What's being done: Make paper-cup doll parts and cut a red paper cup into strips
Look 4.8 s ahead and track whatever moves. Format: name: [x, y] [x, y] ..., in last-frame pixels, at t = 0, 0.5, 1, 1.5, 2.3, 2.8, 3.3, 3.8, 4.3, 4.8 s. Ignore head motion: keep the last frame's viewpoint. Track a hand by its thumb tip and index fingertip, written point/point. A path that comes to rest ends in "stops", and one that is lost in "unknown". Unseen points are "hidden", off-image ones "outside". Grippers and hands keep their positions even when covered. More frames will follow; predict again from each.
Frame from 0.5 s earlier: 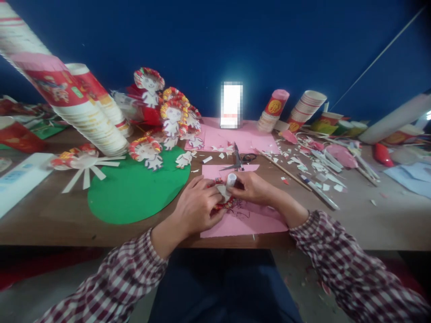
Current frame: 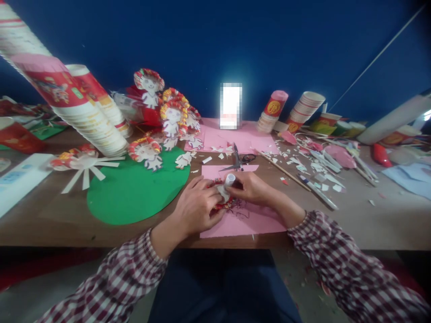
white glue stick: [230, 180] [229, 180] [229, 179] [245, 164] [293, 172] [295, 172] [292, 172] [279, 187] [270, 189] [268, 189]
left hand: [225, 209]/[223, 202] [225, 209]/[224, 201] [225, 208]/[223, 202] [225, 210]/[225, 202] [237, 217]/[247, 205] [277, 228]/[281, 223] [285, 233]/[280, 229] [293, 240]/[283, 212] [295, 242]/[281, 209] [294, 244]/[281, 210]
right hand: [227, 188]/[229, 188] [228, 187]/[230, 188] [227, 187]/[230, 187] [244, 166]/[247, 156] [297, 166]/[296, 165] [300, 165]/[300, 165] [298, 166]/[298, 163] [277, 190]/[277, 182] [269, 194]/[267, 185] [267, 195]/[264, 185]

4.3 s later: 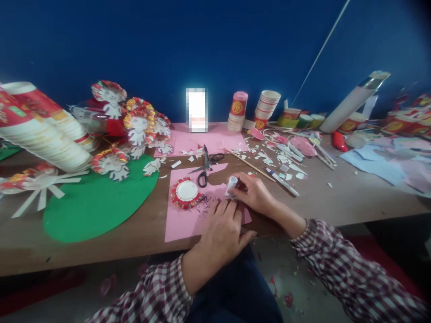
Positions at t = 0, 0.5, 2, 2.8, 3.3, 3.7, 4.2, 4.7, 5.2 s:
white glue stick: [231, 186] [231, 186] [231, 186] [231, 186] [233, 185] [232, 186] [229, 186] [248, 169] [255, 170]
right hand: [230, 191]/[228, 182] [228, 191]/[226, 183] [229, 191]/[226, 185] [230, 191]/[227, 185] [230, 191]/[227, 185] [230, 192]/[227, 186] [229, 192]/[224, 184] [247, 175]/[248, 168] [242, 191]/[242, 187]

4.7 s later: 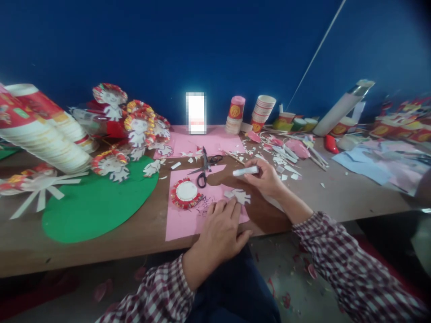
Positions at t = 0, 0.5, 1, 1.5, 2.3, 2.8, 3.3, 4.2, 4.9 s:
round paper doll head with red fringe: [186, 193] [186, 193] [190, 196] [189, 191] [185, 179] [189, 184] [189, 186] [197, 180] [204, 177]
white paper doll body cutout: [237, 196] [235, 198] [238, 199] [228, 204] [205, 202] [199, 199] [200, 200] [203, 209] [206, 204]
left hand: [251, 230]/[243, 203] [251, 232]/[243, 207] [188, 208]/[198, 194] [178, 197]/[188, 193] [188, 185]/[183, 176] [192, 186]/[186, 182] [194, 188]/[192, 182] [199, 189]/[205, 175] [184, 164]/[194, 166]
right hand: [246, 175]/[246, 169] [241, 191]/[240, 187] [240, 194]/[244, 193] [231, 198]/[234, 196] [206, 201]/[209, 197] [205, 202]/[209, 196] [206, 203]/[208, 196] [201, 195]/[205, 182] [210, 190]/[215, 179]

